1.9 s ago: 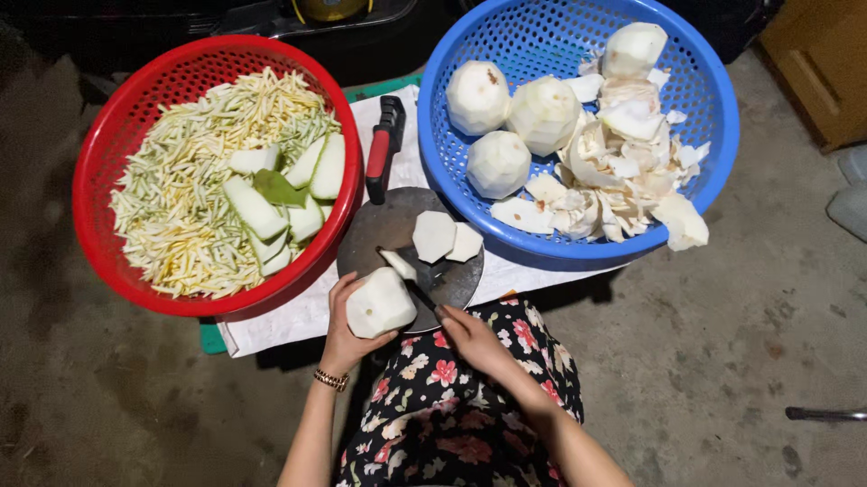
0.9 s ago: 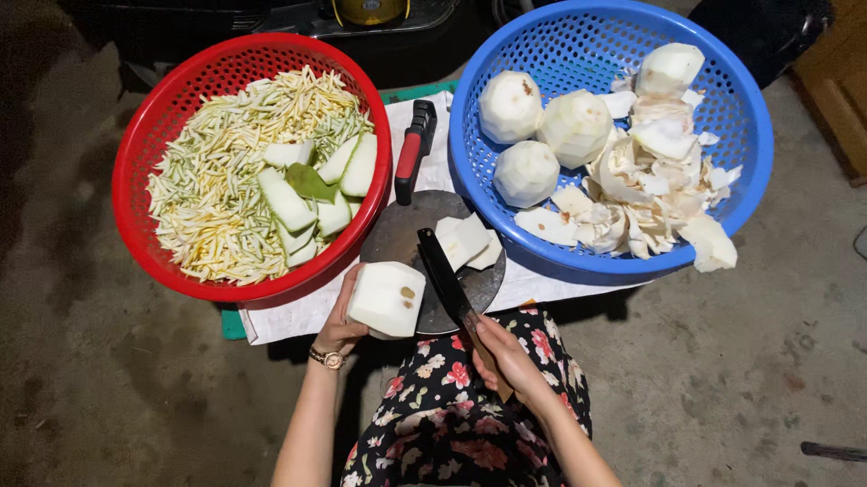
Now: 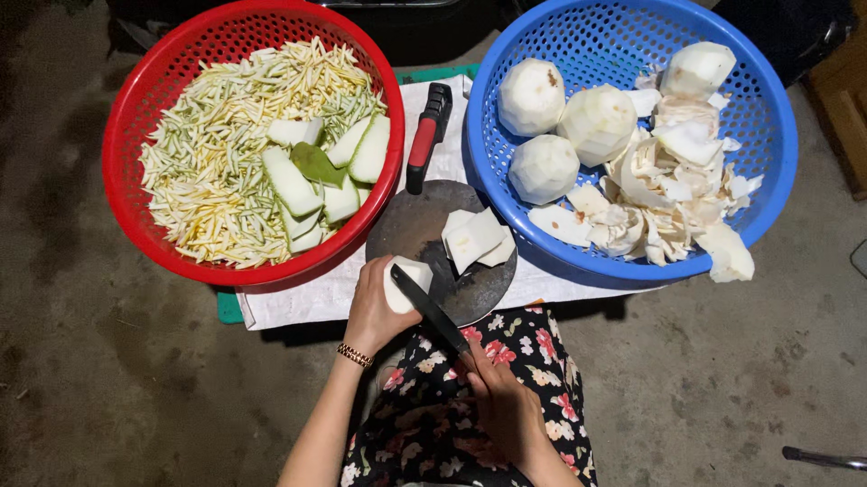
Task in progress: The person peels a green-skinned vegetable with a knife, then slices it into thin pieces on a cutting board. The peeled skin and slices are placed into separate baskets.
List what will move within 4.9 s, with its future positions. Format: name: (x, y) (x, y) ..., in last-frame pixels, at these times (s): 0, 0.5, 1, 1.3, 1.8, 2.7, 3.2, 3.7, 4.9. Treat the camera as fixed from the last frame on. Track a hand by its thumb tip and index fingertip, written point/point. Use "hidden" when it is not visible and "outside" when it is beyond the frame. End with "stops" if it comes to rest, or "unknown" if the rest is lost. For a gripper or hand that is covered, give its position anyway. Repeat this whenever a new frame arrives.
black-bladed knife: (444, 327) (426, 292) (432, 301) (445, 327) (440, 322) (467, 290) (529, 286) (535, 298) (501, 322)
peeled white round fruit: (405, 285) (405, 289) (400, 291) (397, 293) (391, 296) (399, 294) (392, 291) stops
stack of white pith slices: (477, 239) (477, 239) (477, 239) (477, 239) (477, 239) (477, 239) (483, 237) (467, 224) (598, 203)
left hand: (420, 311)/(388, 255) (418, 310)/(385, 261) (412, 315)/(385, 264) (409, 317)/(383, 263) (402, 320)/(378, 267) (403, 325)/(401, 261) (483, 289)/(472, 210) (455, 230)/(457, 202) (601, 221)/(605, 144)
right hand: (473, 375)/(474, 339) (450, 333)/(450, 305) (453, 335)/(451, 314) (467, 359)/(461, 334) (461, 360)/(453, 347) (489, 334)/(482, 313) (536, 341)/(532, 317) (542, 350)/(540, 326) (511, 366)/(510, 345)

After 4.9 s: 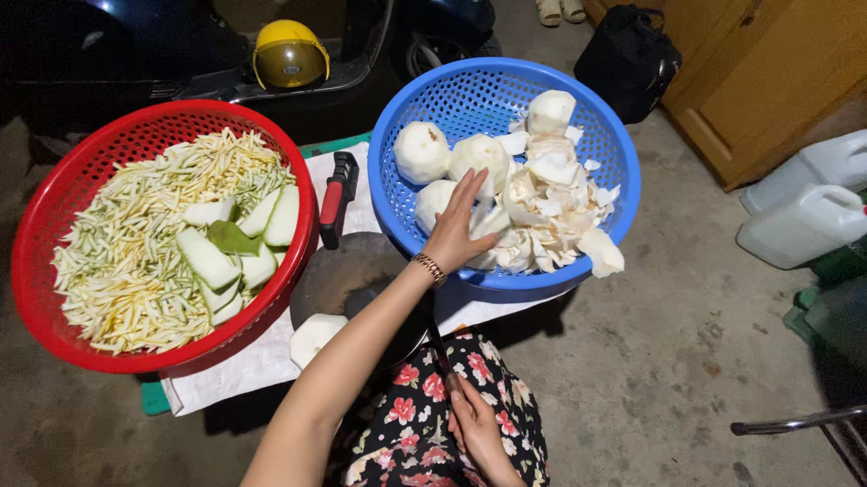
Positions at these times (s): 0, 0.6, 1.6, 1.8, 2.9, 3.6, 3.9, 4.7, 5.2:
black-bladed knife: (440, 354) (424, 350) (391, 361) (393, 363) (392, 361) (388, 356) (388, 365) (380, 350) (402, 330)
peeled white round fruit: (318, 340) (324, 343) (356, 326) (358, 328) (350, 334) (346, 338) (341, 341) (319, 363) (327, 338)
left hand: (494, 242)/(481, 178) (328, 358)/(281, 314) (377, 348)/(332, 302) (378, 347)/(338, 307) (372, 353)/(333, 312) (365, 357)/(328, 316) (359, 360)/(324, 318) (291, 379)/(314, 339) (333, 368)/(317, 310)
right hand: (455, 396)/(453, 376) (445, 398)/(441, 380) (427, 407)/(426, 384) (430, 413)/(427, 378) (420, 397)/(411, 374) (412, 386)/(403, 373) (416, 401)/(403, 392) (403, 379)/(390, 371) (426, 359)/(417, 347)

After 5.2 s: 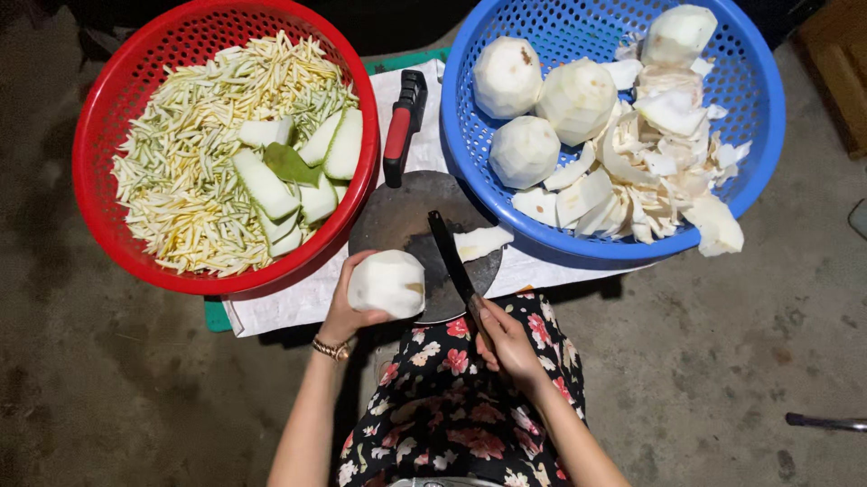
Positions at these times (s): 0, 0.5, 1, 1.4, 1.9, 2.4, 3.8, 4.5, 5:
black-bladed knife: (461, 280) (445, 302) (438, 317) (423, 289) (425, 286) (427, 291) (488, 274) (522, 281) (562, 298)
peeled white round fruit: (387, 284) (387, 276) (394, 274) (399, 275) (406, 276) (411, 277) (405, 306) stops
long white pith slice: (482, 242) (482, 242) (482, 242) (482, 242) (482, 242) (482, 242) (482, 242) (497, 227) (578, 201)
white pith slice: hidden hidden hidden hidden (434, 264) (434, 264) (434, 264) (464, 263) hidden
left hand: (392, 317)/(377, 252) (419, 318)/(387, 238) (425, 297)/(385, 250) (423, 302)/(384, 255) (419, 306)/(386, 254) (416, 307)/(382, 257) (438, 280)/(444, 231) (474, 225)/(473, 214) (554, 202)/(540, 150)
right hand: (485, 315)/(474, 299) (479, 347)/(475, 323) (471, 370)/(464, 335) (455, 336)/(449, 319) (449, 327)/(446, 303) (450, 333)/(446, 315) (502, 320)/(501, 298) (531, 339)/(531, 317) (558, 350)/(556, 329)

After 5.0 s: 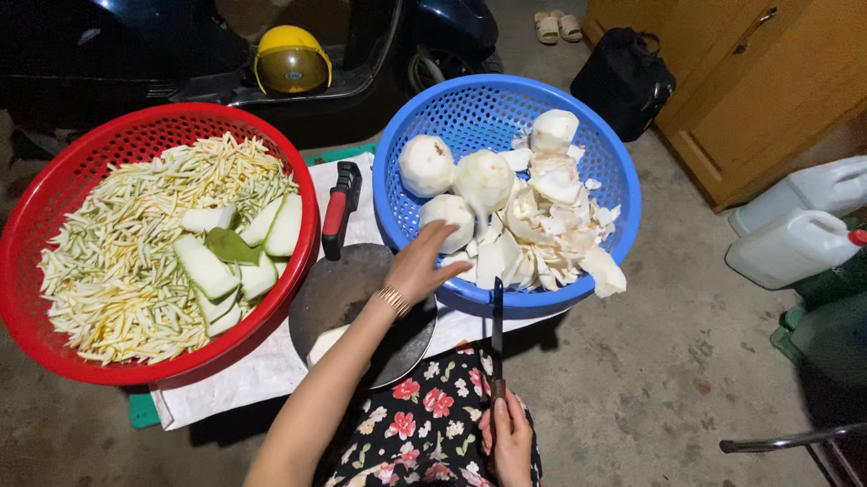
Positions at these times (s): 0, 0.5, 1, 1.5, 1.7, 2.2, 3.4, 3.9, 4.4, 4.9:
black-bladed knife: (497, 352) (399, 373) (391, 380) (368, 348) (388, 370) (389, 368) (402, 343) (382, 376) (366, 352) (378, 361)
peeled white round fruit: (329, 348) (329, 344) (334, 338) (339, 341) (339, 340) (341, 342) (344, 350) (345, 343) stops
left hand: (472, 264)/(455, 222) (376, 370)/(316, 330) (377, 362)/(329, 326) (372, 366)/(334, 327) (373, 368)/(334, 327) (372, 371)/(331, 330) (360, 388)/(343, 325) (379, 369)/(332, 320) (382, 365)/(336, 329) (372, 373)/(338, 327)
right hand: (500, 402)/(496, 382) (438, 412)/(436, 389) (428, 431)/(420, 391) (400, 390)/(395, 362) (422, 415)/(418, 387) (419, 407)/(411, 386) (425, 378)/(418, 361) (421, 420)/(416, 392) (398, 389)/(395, 363) (411, 397)/(404, 377)

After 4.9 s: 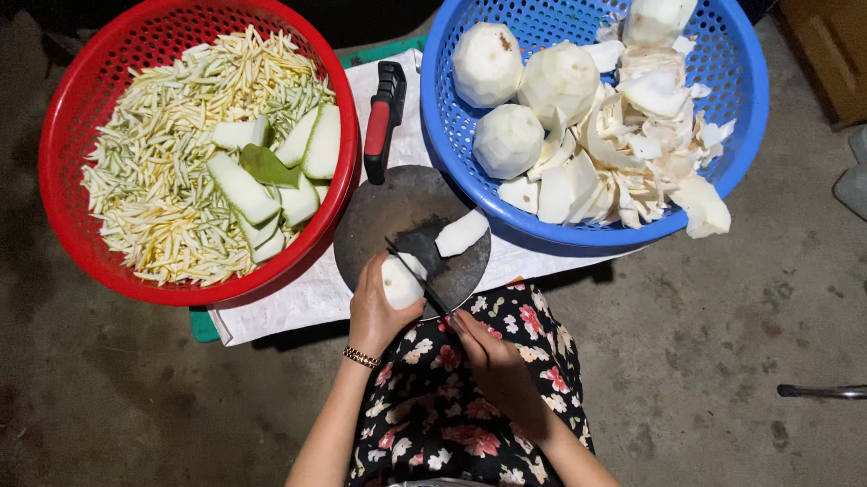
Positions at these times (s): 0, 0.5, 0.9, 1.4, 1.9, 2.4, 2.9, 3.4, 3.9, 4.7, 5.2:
black-bladed knife: (429, 292) (431, 300) (426, 302) (416, 286) (428, 284) (429, 321) (415, 297) (422, 300) (428, 307) (417, 287) (427, 301)
peeled white round fruit: (402, 280) (397, 283) (389, 287) (370, 291) (395, 280) (398, 280) (400, 281) (396, 283) (394, 281) (374, 297) (381, 281)
left hand: (422, 301)/(385, 253) (415, 305)/(380, 255) (409, 309)/(378, 260) (385, 315)/(358, 263) (416, 309)/(380, 249) (416, 303)/(382, 264) (419, 304)/(381, 270) (412, 305)/(381, 266) (409, 305)/(383, 268) (389, 322)/(371, 270) (413, 308)/(361, 251)
right hand: (465, 332)/(456, 310) (459, 333)/(454, 313) (458, 339)/(448, 326) (445, 316)/(434, 303) (460, 320)/(457, 297) (472, 371)/(466, 337) (448, 340)/(444, 313) (457, 343)/(452, 317) (456, 340)/(450, 319) (446, 315)/(437, 303) (461, 331)/(455, 308)

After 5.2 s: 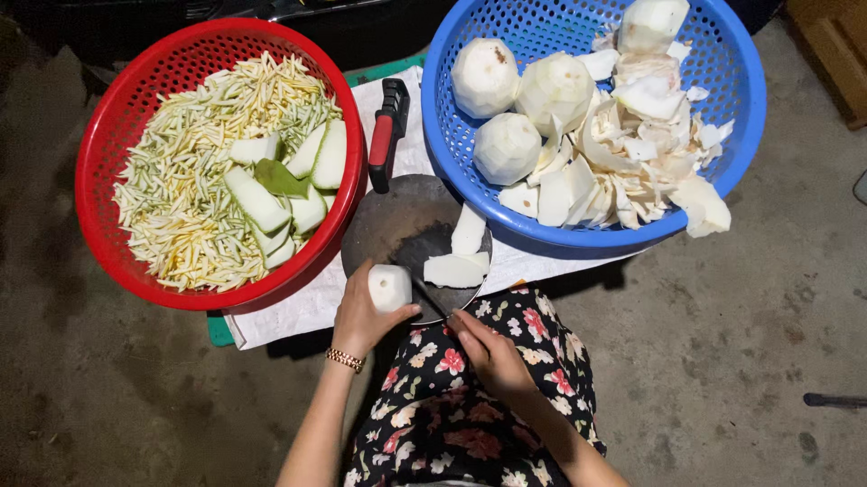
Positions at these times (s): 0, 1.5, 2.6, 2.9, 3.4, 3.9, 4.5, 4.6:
black-bladed knife: (433, 306) (435, 321) (439, 272) (442, 302) (441, 338) (411, 309) (419, 305) (418, 302)
peeled white round fruit: (389, 287) (391, 295) (369, 279) (397, 285) (401, 292) (400, 298) (384, 314) (377, 317)
left hand: (420, 313)/(369, 258) (408, 313)/(379, 270) (342, 286)/(367, 272) (413, 308)/(373, 273) (410, 320)/(373, 283) (414, 323)/(376, 286) (406, 336)/(374, 293) (400, 337)/(367, 292)
right hand: (466, 335)/(461, 313) (460, 355)/(454, 336) (465, 315)/(465, 290) (463, 349)/(468, 317) (478, 388)/(479, 354) (445, 343)/(451, 338) (443, 341)/(451, 328) (442, 338)/(451, 326)

